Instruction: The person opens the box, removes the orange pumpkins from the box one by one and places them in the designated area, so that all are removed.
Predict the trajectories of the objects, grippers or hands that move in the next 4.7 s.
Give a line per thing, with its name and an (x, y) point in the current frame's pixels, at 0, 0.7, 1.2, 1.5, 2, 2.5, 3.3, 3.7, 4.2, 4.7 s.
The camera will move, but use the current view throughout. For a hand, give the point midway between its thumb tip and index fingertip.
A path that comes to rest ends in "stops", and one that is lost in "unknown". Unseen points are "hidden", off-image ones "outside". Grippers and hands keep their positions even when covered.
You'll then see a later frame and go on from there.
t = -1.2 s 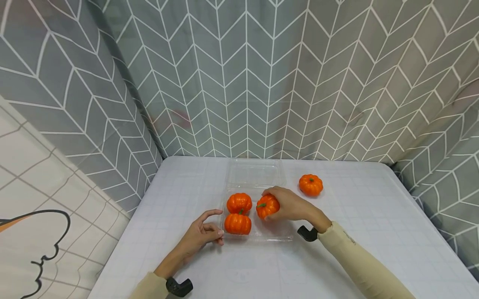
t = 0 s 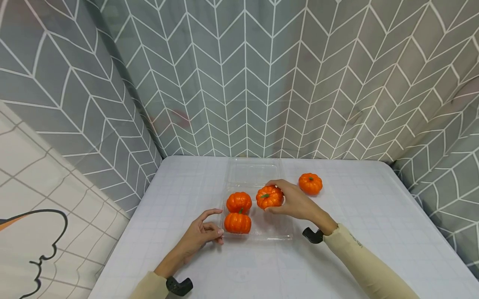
small orange pumpkin: (269, 198) (273, 195) (277, 192) (282, 191) (290, 191) (303, 191) (319, 189) (324, 189) (328, 187) (332, 186)
right hand: (266, 199) (269, 197) (273, 194) (278, 192) (287, 191) (300, 191) (317, 189) (321, 188) (327, 187) (331, 186)

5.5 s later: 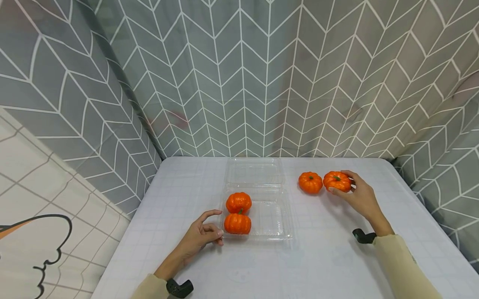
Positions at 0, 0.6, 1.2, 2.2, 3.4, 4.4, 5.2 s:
right hand: (337, 181) (340, 181) (343, 181) (346, 176) (323, 176) (289, 185) (266, 195)

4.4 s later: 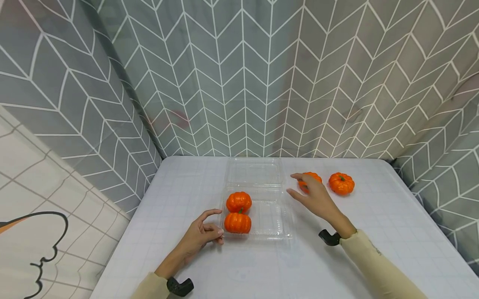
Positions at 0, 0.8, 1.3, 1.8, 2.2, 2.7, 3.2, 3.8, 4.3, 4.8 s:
small orange pumpkin: (238, 223) (238, 223) (238, 223) (238, 223) (238, 223) (237, 222) (237, 223) (237, 221) (242, 216) (249, 209)
right hand: (289, 184) (266, 194) (254, 203) (243, 213) (239, 219) (234, 220) (234, 223) (233, 221) (239, 218) (247, 212)

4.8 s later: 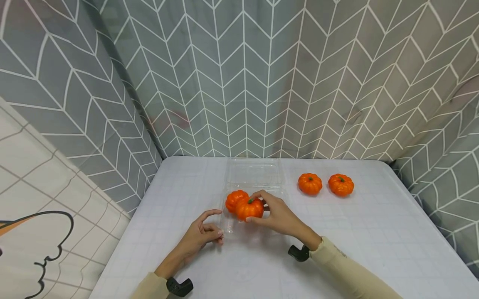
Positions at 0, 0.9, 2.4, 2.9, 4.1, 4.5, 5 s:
small orange pumpkin: (249, 209) (264, 203) (287, 197) (298, 197) (317, 204) (321, 205) (321, 205)
right hand: (247, 212) (261, 206) (285, 201) (297, 201) (317, 207) stops

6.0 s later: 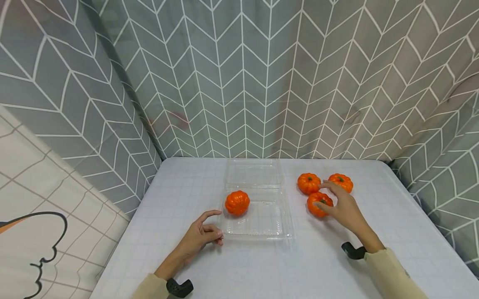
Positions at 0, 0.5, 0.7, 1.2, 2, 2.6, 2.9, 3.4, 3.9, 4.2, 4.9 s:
small orange pumpkin: (237, 203) (237, 203) (237, 203) (237, 203) (237, 203) (237, 203) (237, 203) (237, 203) (238, 208) (239, 212) (242, 211)
right hand: (317, 197) (307, 191) (301, 191) (281, 187) (251, 189) (236, 192) (234, 193) (232, 200) (233, 202) (234, 209) (235, 214)

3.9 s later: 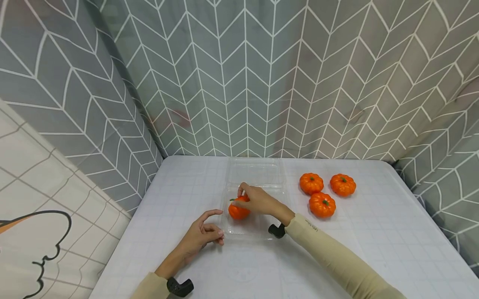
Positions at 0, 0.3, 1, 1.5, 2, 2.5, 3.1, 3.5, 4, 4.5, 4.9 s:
small orange pumpkin: (239, 208) (240, 211) (243, 211) (245, 205) (249, 199) (253, 196) (260, 193) (267, 191) (279, 192) (291, 191) (301, 191)
right hand: (234, 202) (235, 209) (237, 213) (239, 206) (243, 201) (247, 199) (255, 194) (263, 191) (276, 193) (289, 192) (301, 191)

